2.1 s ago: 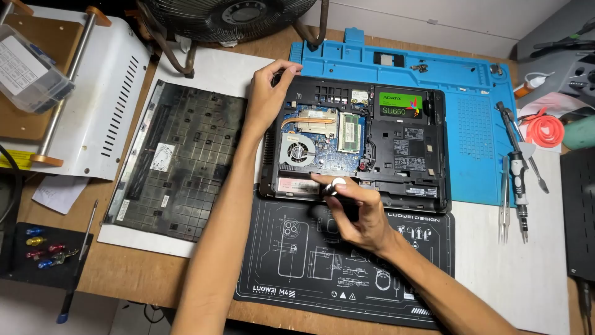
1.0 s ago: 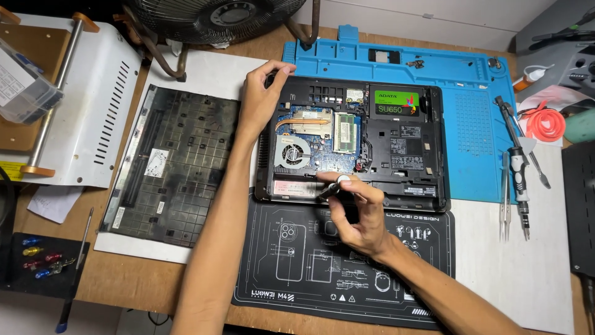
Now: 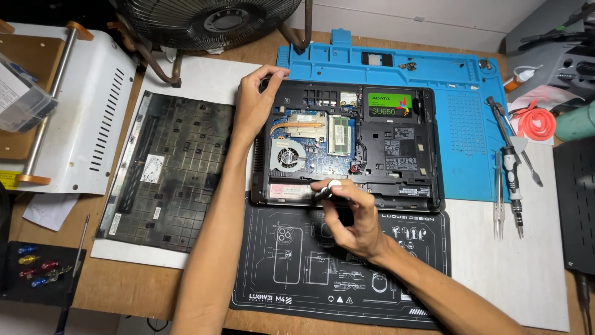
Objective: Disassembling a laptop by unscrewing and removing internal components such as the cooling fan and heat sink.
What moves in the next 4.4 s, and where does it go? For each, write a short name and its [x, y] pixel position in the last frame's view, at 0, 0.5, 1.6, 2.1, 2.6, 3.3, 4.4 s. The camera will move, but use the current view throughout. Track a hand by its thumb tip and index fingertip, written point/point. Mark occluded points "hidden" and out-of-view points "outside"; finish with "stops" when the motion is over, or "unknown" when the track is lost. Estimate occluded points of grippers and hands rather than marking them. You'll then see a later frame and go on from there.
left hand: [281, 71]/[291, 71] [281, 71]/[292, 70] [281, 70]/[292, 70] [283, 71]/[294, 74] [282, 71]/[293, 71] [293, 74]/[301, 72] [301, 78]/[307, 75]
right hand: [322, 203]/[334, 190] [320, 202]/[333, 184] [318, 206]/[331, 194] [324, 212]/[335, 200] [319, 208]/[328, 199] [327, 200]/[343, 181] [324, 208]/[337, 199]

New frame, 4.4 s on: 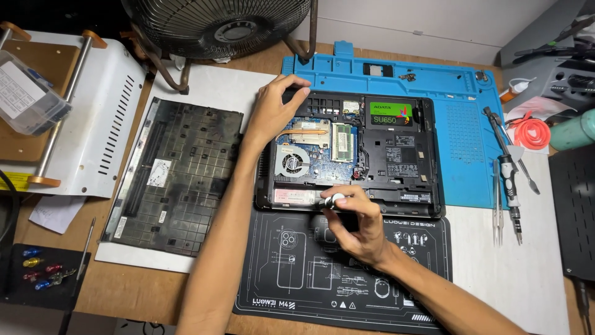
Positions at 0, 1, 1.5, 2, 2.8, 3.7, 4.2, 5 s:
black precision screwdriver with silver cap: [332, 201] [356, 197] [359, 202] [354, 213] hidden [359, 218] [374, 218] [355, 253]
left hand: [307, 88]/[312, 85] [316, 93]/[322, 84] [340, 159]/[346, 156] [340, 144]/[344, 144] [314, 72]/[323, 64] [375, 91]/[379, 108] [387, 98]/[385, 116] [347, 122]/[338, 99]
right hand: [328, 213]/[342, 205] [345, 201]/[377, 184] [348, 201]/[347, 199] [347, 212]/[338, 207] [338, 210]/[326, 212] [353, 211]/[344, 205] [359, 205]/[355, 198] [329, 254]/[343, 237]

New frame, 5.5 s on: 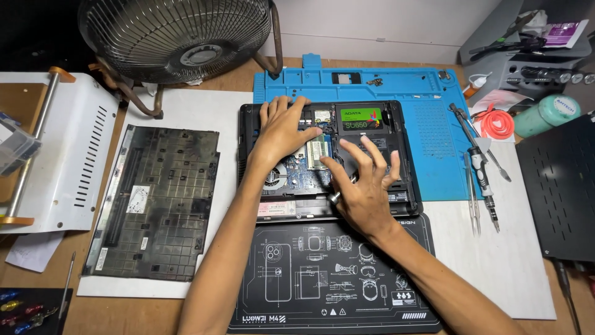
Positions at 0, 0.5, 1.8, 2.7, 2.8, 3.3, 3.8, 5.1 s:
black precision screwdriver with silver cap: [338, 194] [337, 198] [340, 200] [414, 131] [413, 129] [366, 70] [335, 70] [370, 71]
green RAM module: [317, 152] [317, 152] [322, 148] [369, 162] stops
black plastic slot filler card: [346, 78] [346, 78] [346, 78] [346, 78] [346, 78] [346, 78] hidden [332, 84]
left hand: [318, 134]/[308, 105] [318, 133]/[309, 104] [320, 174]/[320, 131] [369, 185]/[371, 144] [369, 182]/[368, 144] [357, 154]/[352, 130] [342, 135]/[341, 115] [299, 97]/[297, 79]
right hand: [323, 179]/[325, 161] [325, 182]/[325, 173] [345, 177]/[326, 158] [394, 125]/[393, 123] [395, 125]/[393, 124] [356, 76]/[357, 72] [334, 83]/[346, 69] [347, 76]/[344, 77]

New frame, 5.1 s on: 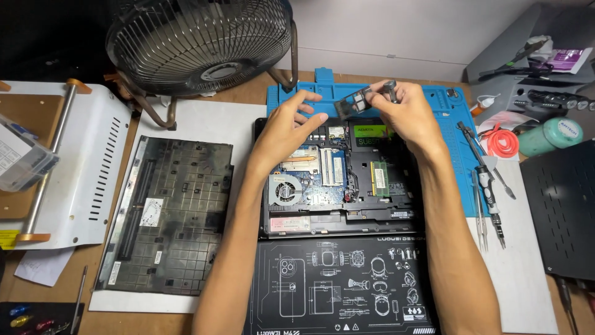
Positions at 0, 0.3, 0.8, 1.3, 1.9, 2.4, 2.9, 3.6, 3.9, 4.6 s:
black precision screwdriver with silver cap: [391, 92] [380, 106] [380, 106] [365, 108] [367, 107] [423, 103] [422, 108] [424, 106] [410, 100] [377, 107]
black plastic slot filler card: [353, 103] [338, 111] [264, 130] [242, 128] [247, 134] hidden hidden hidden hidden hidden
small gray-white square pad: [360, 102] [346, 115] [351, 115] [337, 117] [339, 116] [407, 117] [410, 118] [411, 118] [382, 117] [290, 104]
left hand: [322, 116]/[319, 98] [336, 119]/[339, 114] [259, 127]/[268, 119] [227, 124]/[239, 118] [250, 137]/[237, 129] [251, 133]/[254, 133] [255, 134]/[257, 134] [262, 142]/[265, 140] [306, 119]/[302, 116] [286, 106]/[285, 99]
right hand: [368, 97]/[365, 97] [352, 120]/[350, 111] [349, 121]/[350, 110] [336, 123]/[336, 112] [339, 122]/[341, 111] [408, 109]/[413, 113] [411, 110]/[420, 120] [413, 111]/[420, 116] [381, 111]/[382, 108] [349, 115]/[350, 111]

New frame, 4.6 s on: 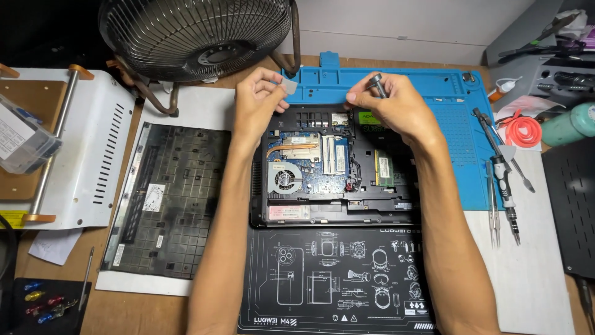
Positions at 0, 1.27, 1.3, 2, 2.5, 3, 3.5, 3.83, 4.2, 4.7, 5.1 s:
black precision screwdriver with silver cap: [378, 88] [433, 71] [433, 71] [441, 70] [444, 69] [445, 69] [443, 85] [434, 103] [432, 102] [429, 106] [378, 131]
small gray-white square pad: [288, 87] [275, 97] [275, 97] [276, 98] [277, 96] [278, 96] hidden hidden hidden hidden hidden
left hand: [284, 88]/[283, 82] [274, 90]/[274, 89] [274, 90]/[274, 90] [275, 91]/[277, 92] [277, 89]/[275, 88] [275, 92]/[279, 92] [289, 96]/[279, 105] [293, 96]/[282, 104] [292, 93]/[280, 107] stops
right hand: [348, 97]/[349, 93] [399, 72]/[403, 77] [399, 72]/[403, 77] [405, 71]/[410, 75] [409, 71]/[413, 75] [410, 69]/[414, 73] [416, 93]/[422, 96] [408, 116]/[434, 105] [405, 120]/[426, 113] [407, 125]/[419, 117] [374, 161]/[386, 137]

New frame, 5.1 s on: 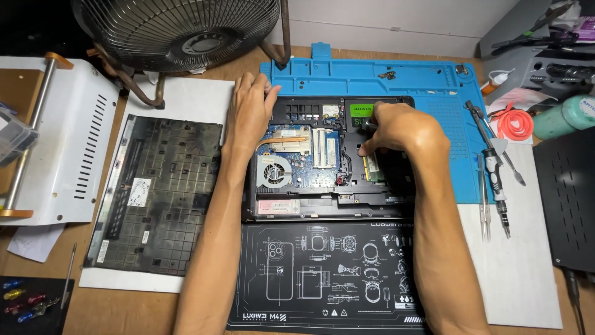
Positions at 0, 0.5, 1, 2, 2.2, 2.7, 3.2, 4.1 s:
black precision screwdriver with silver cap: [370, 125] [377, 115] [417, 86] [387, 72] [404, 74] [474, 135] [442, 154] [544, 140]
green RAM module: [372, 166] [366, 155] [383, 122] [351, 71] stops
black optical drive: hidden hidden hidden hidden hidden hidden [425, 171] [519, 145]
right hand: [366, 156]/[378, 131] [367, 136]/[369, 131] [391, 104]/[390, 100] [371, 82]/[370, 75] [393, 79]/[391, 79] [452, 132]/[449, 125] [424, 169]/[433, 165] [539, 149]/[549, 134]

